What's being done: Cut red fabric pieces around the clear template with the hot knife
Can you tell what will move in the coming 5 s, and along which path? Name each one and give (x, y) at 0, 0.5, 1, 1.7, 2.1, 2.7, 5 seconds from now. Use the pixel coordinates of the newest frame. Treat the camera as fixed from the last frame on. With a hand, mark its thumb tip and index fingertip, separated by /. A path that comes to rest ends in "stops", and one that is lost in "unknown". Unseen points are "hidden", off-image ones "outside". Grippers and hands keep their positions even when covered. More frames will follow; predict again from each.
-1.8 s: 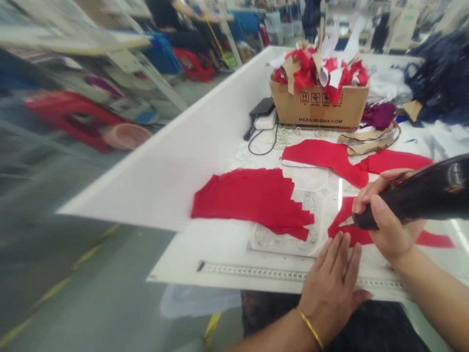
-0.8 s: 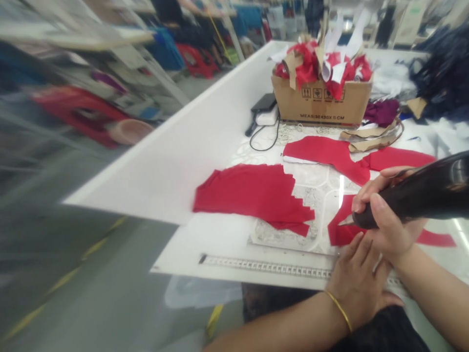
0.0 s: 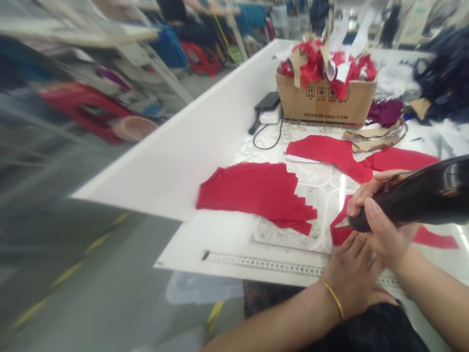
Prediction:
black hot knife: (418, 197) (413, 198) (409, 200) (405, 200) (403, 213) (397, 220) (426, 147)
left hand: (404, 309)/(384, 247) (401, 303)/(384, 243) (403, 303)/(384, 240) (405, 303)/(381, 242) (402, 300)/(386, 244) (398, 291)/(382, 245) (391, 279)/(375, 226)
right hand: (360, 201)/(375, 182) (357, 202)/(372, 182) (360, 201)/(374, 183) (358, 201)/(371, 184) (363, 209)/(370, 194) (364, 219)/(374, 200) (367, 156)/(379, 154)

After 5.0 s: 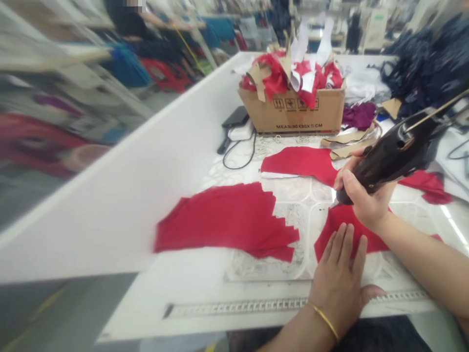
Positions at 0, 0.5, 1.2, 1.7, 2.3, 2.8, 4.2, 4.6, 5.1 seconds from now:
black hot knife: (396, 156) (390, 167) (390, 169) (386, 186) (393, 187) (403, 172) (445, 153) (455, 153) (466, 151)
left hand: (386, 294)/(363, 238) (391, 300)/(363, 239) (390, 299)/(364, 239) (388, 297)/(363, 243) (386, 291)/(362, 241) (384, 285)/(360, 237) (379, 277)/(357, 234) (381, 276)/(358, 234) (361, 262)/(354, 234)
right hand: (339, 171)/(351, 167) (335, 181)/(349, 174) (340, 182)/(356, 165) (329, 205)/(342, 183) (333, 203)/(345, 182) (352, 181)/(366, 163) (395, 160)/(404, 151) (401, 158)/(410, 154) (410, 154)/(424, 151)

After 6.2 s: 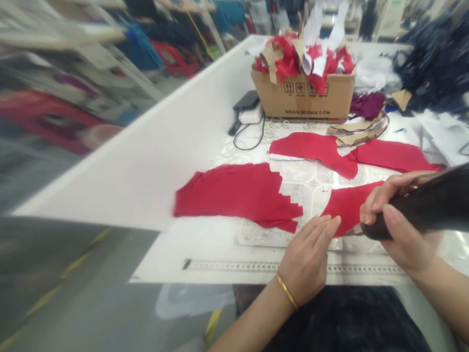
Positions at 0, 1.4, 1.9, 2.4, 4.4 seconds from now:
black hot knife: (427, 206) (449, 214) (459, 224) (461, 224) (456, 188)
left hand: (320, 243)/(346, 216) (354, 224)/(380, 211) (367, 223)/(394, 217) (375, 220)/(399, 214) (313, 206)/(308, 210)
right hand: (375, 205)/(390, 187) (435, 192)/(448, 178) (451, 194)/outside (453, 191)/(438, 187) unknown

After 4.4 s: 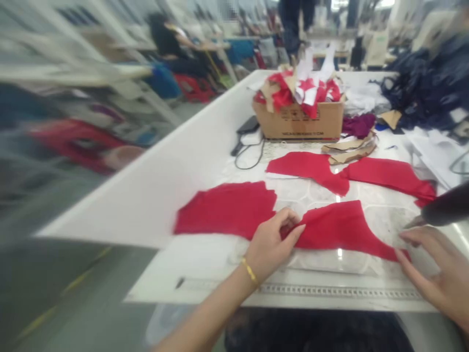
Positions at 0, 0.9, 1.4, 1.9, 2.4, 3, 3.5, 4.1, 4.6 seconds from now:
red fabric piece: (341, 227) (244, 211) (249, 215) hidden hidden hidden hidden hidden hidden
red fabric piece: hidden hidden (383, 174) (383, 174) (390, 173) (377, 209) (357, 235) (358, 233) (350, 232)
left hand: (302, 225)/(297, 229) (210, 218)/(215, 208) (252, 203)/(257, 196) (344, 187)/(347, 184) (354, 177)/(350, 183) (354, 201)/(341, 215) (314, 229)/(324, 221) (327, 209)/(334, 207) (339, 186)/(337, 191)

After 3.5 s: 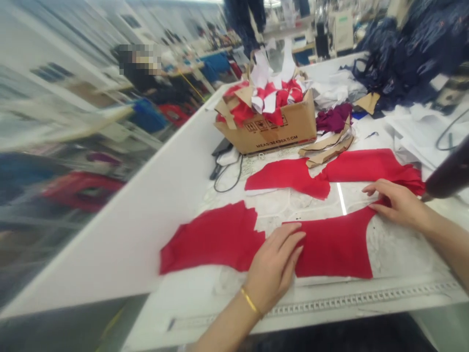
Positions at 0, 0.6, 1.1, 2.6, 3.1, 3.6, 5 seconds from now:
black hot knife: (450, 174) (450, 174) (450, 174) (450, 174) (450, 174) (450, 174) (468, 137)
red fabric piece: (337, 244) (337, 242) (324, 237) stops
sheer red mesh piece: hidden (286, 176) (281, 174) (313, 272) (331, 268) (334, 244) (322, 232)
left hand: (293, 245)/(304, 233) (306, 220)/(314, 215) (319, 189)/(318, 195) (286, 250)/(282, 261) (302, 239)/(299, 243) (307, 223)/(304, 225) (396, 249)/(385, 210)
right hand: (371, 201)/(363, 194) (378, 189)/(370, 183) (375, 191)/(371, 185) (393, 231)/(392, 240) (382, 214)/(392, 214) (380, 194)/(388, 186) (403, 153)/(424, 141)

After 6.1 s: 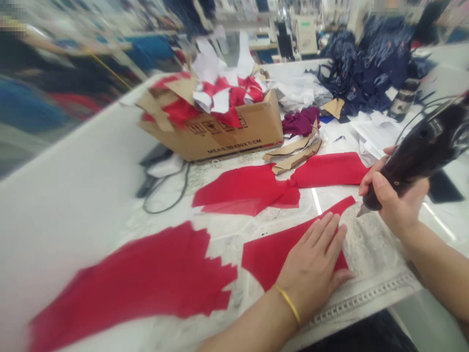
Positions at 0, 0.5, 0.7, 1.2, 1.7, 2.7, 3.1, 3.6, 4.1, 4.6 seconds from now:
black hot knife: (421, 152) (407, 202) (393, 215) (380, 213) (386, 207) (396, 233) (375, 254) (370, 282) (383, 268) (377, 280)
left hand: (357, 276)/(346, 228) (353, 320)/(336, 258) (353, 319)/(337, 259) (352, 317)/(337, 258) (352, 315)/(337, 258) (352, 314)/(337, 258) (260, 297)/(289, 264) (336, 321)/(331, 272) (346, 321)/(337, 262) (300, 307)/(306, 269)
right hand: (369, 171)/(384, 159) (355, 220)/(362, 216) (364, 218)/(374, 191) (362, 206)/(373, 180) (358, 206)/(373, 178) (337, 274)/(353, 245) (350, 252)/(360, 212) (350, 258)/(361, 222) (355, 254)/(367, 218) (358, 261)/(370, 226)

